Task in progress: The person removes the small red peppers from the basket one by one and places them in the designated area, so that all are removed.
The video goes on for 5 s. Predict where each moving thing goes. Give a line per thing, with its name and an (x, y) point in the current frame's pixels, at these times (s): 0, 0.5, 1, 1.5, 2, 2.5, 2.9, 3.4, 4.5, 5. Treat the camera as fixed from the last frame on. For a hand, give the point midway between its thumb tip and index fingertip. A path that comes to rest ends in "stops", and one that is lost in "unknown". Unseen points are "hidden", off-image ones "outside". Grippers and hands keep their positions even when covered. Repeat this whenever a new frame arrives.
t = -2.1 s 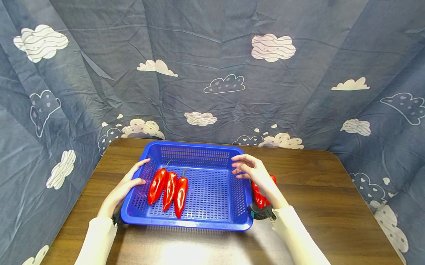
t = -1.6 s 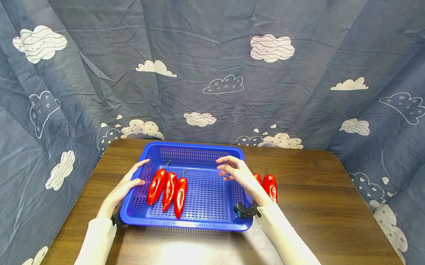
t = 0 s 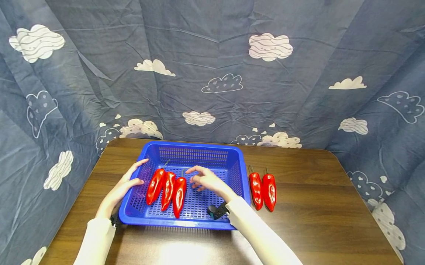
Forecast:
red pepper with stem: (179, 195) (179, 195) (178, 196) (183, 193) (184, 189) (186, 185) (188, 183) (190, 181) (202, 176) (205, 175)
right hand: (195, 176) (189, 182) (185, 186) (188, 185) (189, 181) (190, 176) (191, 173) (194, 172) (207, 167) (211, 167)

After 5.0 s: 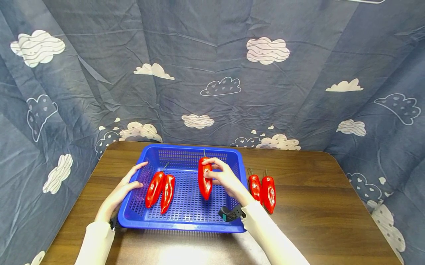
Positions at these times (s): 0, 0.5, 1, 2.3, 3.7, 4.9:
red pepper with stem: (205, 177) (212, 176) (218, 175) (239, 175) (259, 179) (273, 183)
right hand: (211, 169) (218, 168) (224, 167) (246, 165) (265, 169) (278, 173)

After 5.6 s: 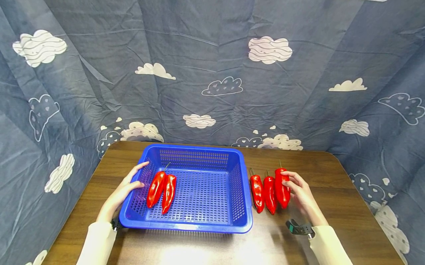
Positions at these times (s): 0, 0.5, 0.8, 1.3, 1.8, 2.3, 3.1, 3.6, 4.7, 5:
right hand: (286, 177) (288, 180) (288, 181) (287, 184) (289, 184) (296, 181) (269, 183) (261, 186) stops

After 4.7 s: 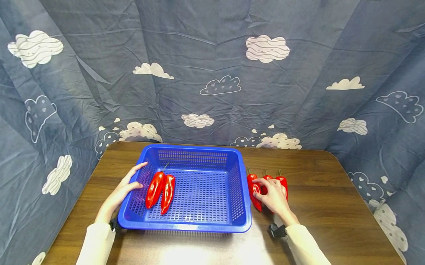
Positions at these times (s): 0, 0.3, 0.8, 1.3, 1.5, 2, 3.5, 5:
right hand: (259, 186) (262, 186) (264, 180) (263, 173) (259, 170) (249, 167) (209, 169) (192, 174)

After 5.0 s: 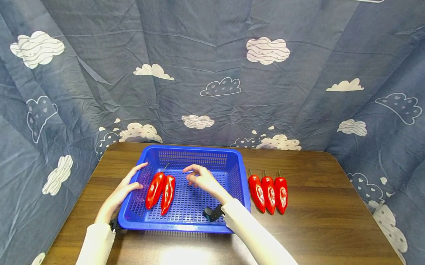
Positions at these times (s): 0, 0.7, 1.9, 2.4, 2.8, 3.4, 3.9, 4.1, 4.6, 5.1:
red pepper without stem: (168, 194) (168, 194) (168, 194) (168, 195) (168, 195) (171, 191) (176, 185) (179, 184) (183, 181) (188, 179)
right hand: (192, 175) (187, 177) (177, 185) (174, 186) (174, 187) (177, 182) (181, 176) (184, 175) (188, 173) (192, 172)

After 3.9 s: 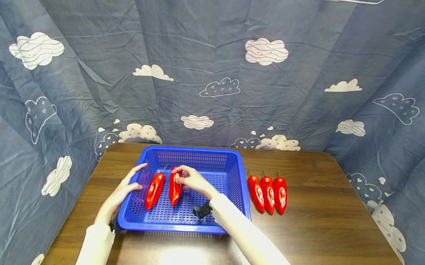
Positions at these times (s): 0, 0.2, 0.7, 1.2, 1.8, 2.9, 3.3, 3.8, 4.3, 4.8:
red pepper without stem: (175, 185) (178, 184) (183, 181) (187, 180) (192, 179) (205, 177) (210, 177) (215, 177) (222, 177) (228, 175)
right hand: (181, 177) (183, 176) (187, 174) (191, 172) (197, 172) (209, 169) (215, 169) (221, 169) (227, 168) (234, 166)

